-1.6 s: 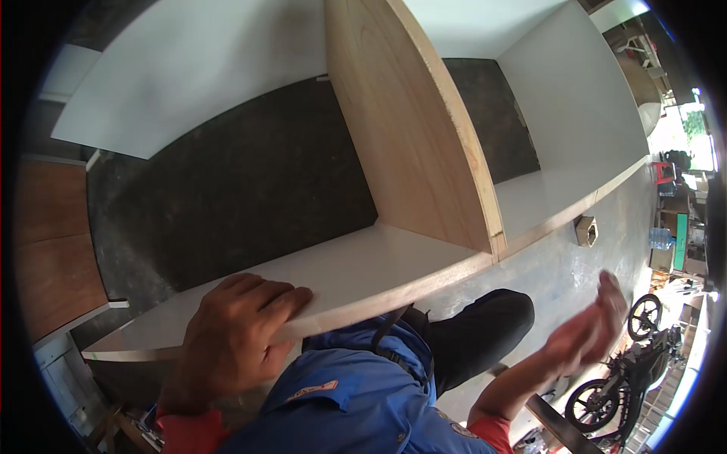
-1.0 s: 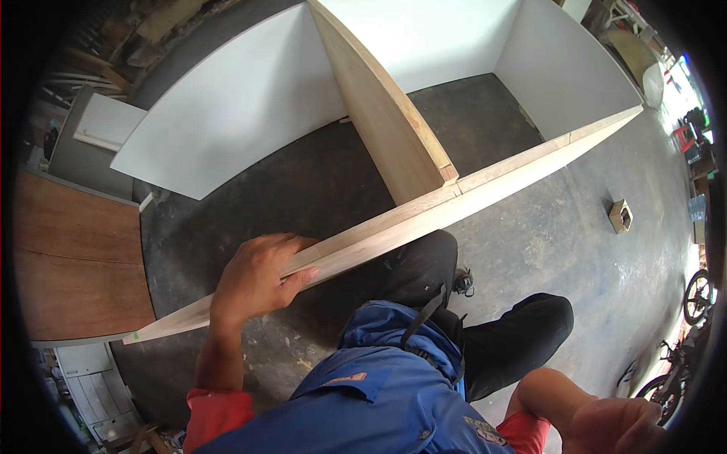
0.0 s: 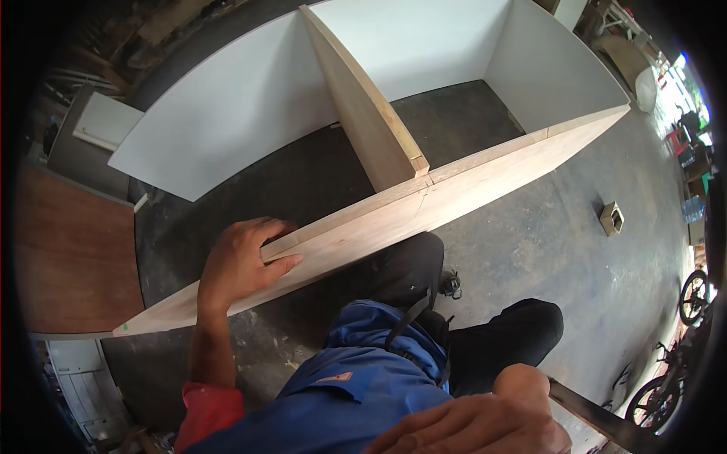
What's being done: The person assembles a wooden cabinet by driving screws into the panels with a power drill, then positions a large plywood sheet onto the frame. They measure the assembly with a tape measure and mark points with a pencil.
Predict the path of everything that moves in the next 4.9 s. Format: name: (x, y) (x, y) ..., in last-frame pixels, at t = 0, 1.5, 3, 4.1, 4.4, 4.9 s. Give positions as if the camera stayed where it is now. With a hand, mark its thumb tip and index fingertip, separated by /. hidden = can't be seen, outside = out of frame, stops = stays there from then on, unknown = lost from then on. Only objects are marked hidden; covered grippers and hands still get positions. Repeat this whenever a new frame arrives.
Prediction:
plywood cabinet frame with white interior: (375, 148) (381, 187) (374, 85) (348, 108) (347, 105) (315, 27)
left hand: (298, 255)/(287, 232) (324, 234)/(308, 215) (279, 268)/(260, 261) (271, 282)/(279, 273) (266, 285)/(279, 273) (197, 179)/(206, 171)
right hand: (609, 453)/outside (474, 268)/(482, 249) (431, 195)/(436, 168) (502, 191)/(491, 190) (504, 193)/(490, 191) (475, 72)/(465, 75)

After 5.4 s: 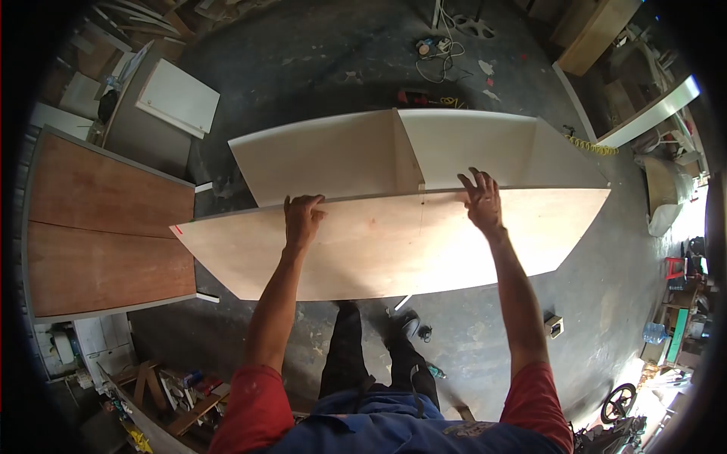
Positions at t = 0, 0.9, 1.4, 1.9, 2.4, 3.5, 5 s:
plywood cabinet frame with white interior: (403, 210) (335, 150) (330, 160) (310, 133) (307, 122) (326, 89) (326, 89)
left hand: (321, 208)/(322, 194) (206, 195)/(196, 199) (209, 164)/(209, 172) (219, 154)/(217, 161) (181, 208)/(184, 206) (210, 64)/(212, 66) (269, 78)/(274, 81)
right hand: (461, 201)/(458, 179) (386, 86)/(401, 71) (419, 58)/(406, 57) (371, 96)/(376, 88) (268, 172)/(290, 173) (229, 123)/(229, 131) (216, 152)/(224, 147)

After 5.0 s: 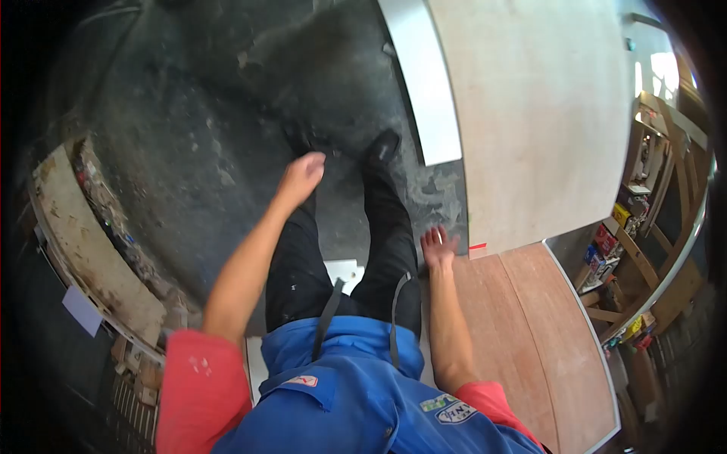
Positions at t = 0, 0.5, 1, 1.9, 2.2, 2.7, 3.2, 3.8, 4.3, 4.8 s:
plywood cabinet frame with white interior: (517, 74) (450, 82) (455, 82) (455, 90) (459, 94) outside stops
metal try square: hidden hidden (386, 57) (376, 64) (370, 69) (241, 115) (310, 180) (513, 380) (601, 307) (638, 277)
left hand: (321, 166)/(323, 153) (378, 60)/(375, 48) (364, 47)/(359, 48) (349, 61)/(348, 51) (352, 71)/(349, 68) (243, 129)/(242, 133) (259, 198)/(251, 199) (500, 380)/(492, 376) (621, 293)/(627, 284) (648, 243)/(649, 231)
right hand: (459, 232)/(439, 223) (433, 142)/(423, 136) (432, 143)/(427, 135) (425, 119)/(413, 115) (426, 117)/(422, 108) (357, 157)/(355, 162) (406, 268)/(404, 260) (521, 366)/(516, 350) (593, 324)/(588, 322) (637, 266)/(632, 271)

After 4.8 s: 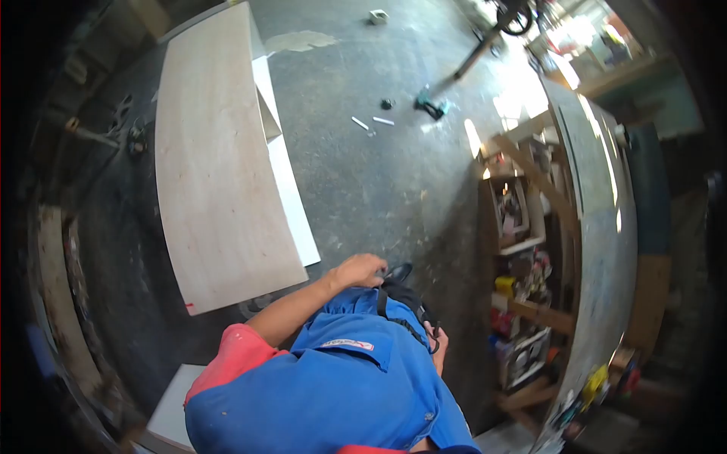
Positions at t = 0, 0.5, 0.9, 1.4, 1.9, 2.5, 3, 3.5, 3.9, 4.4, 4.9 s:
metal try square: (431, 334) (439, 199) (392, 138) (351, 83) (333, 80) stops
left hand: (381, 282)/(383, 269) (368, 217)/(359, 224) (359, 177)/(356, 186) (255, 81)/(242, 77) (253, 84)/(243, 77) (248, 86)/(240, 78) (254, 80)/(243, 76) (252, 82)/(242, 78) stops
right hand: (428, 322)/(427, 332) (445, 206)/(441, 205) (405, 140)/(404, 139) (377, 80)/(372, 80) (334, 86)/(335, 84) (309, 78)/(308, 78) (276, 129)/(274, 133) (281, 136)/(277, 139) (279, 139)/(276, 141) (275, 129)/(273, 134) (268, 103)/(268, 108)

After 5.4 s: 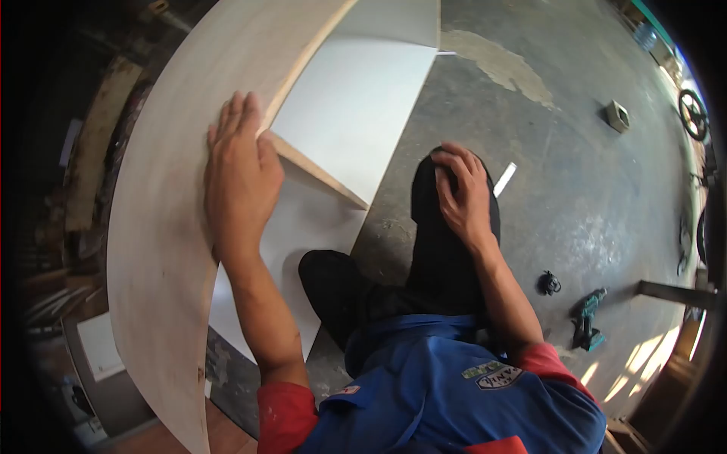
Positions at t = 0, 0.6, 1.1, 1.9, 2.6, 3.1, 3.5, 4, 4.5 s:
black tape measure with yellow blade: (549, 284) (549, 284) (549, 284) (540, 265) (525, 239) (309, 348) (303, 382) (249, 365) (313, 153)
left hand: (258, 128)/(250, 92) (253, 135)/(244, 108) (237, 130)/(240, 128) (365, 282)/(367, 266) (348, 292)/(347, 278) (319, 337)/(310, 319) (303, 370)/(296, 359) outside outside
right hand: (445, 169)/(440, 153) (421, 184)/(419, 177) (419, 185)/(419, 178) (537, 261)/(552, 247) (536, 214)/(524, 211) (320, 302)/(323, 299) (339, 353)/(310, 339) (331, 225)/(297, 221) (293, 193)/(250, 185)

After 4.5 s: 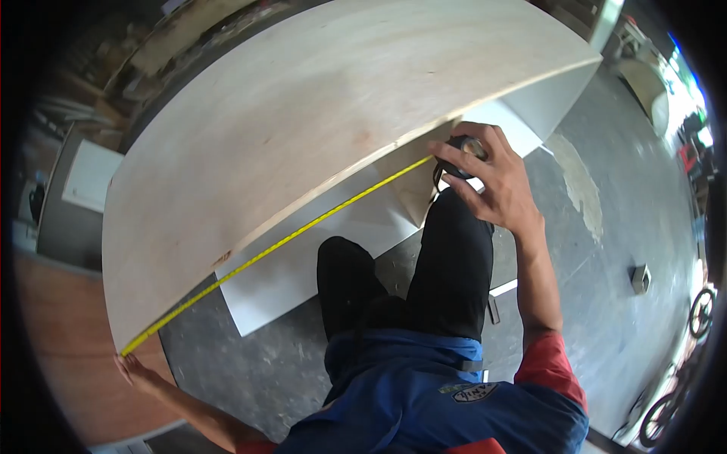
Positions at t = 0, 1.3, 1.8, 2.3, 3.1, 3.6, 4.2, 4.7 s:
black tape measure with yellow blade: (460, 157) (581, 156) (561, 153) (568, 161) (554, 156) (554, 155) (550, 154) (548, 153)
left hand: (120, 356)/(115, 351) (482, 100)/(471, 87) (488, 101)/(474, 91) (493, 102)/(482, 96) (482, 100)/(475, 85) stops
right hand: (454, 172)/(440, 142) (512, 136)/(536, 117) (644, 406)/(654, 408) (553, 202)/(569, 174) (477, 130)/(475, 125) (469, 129)/(466, 120) stops

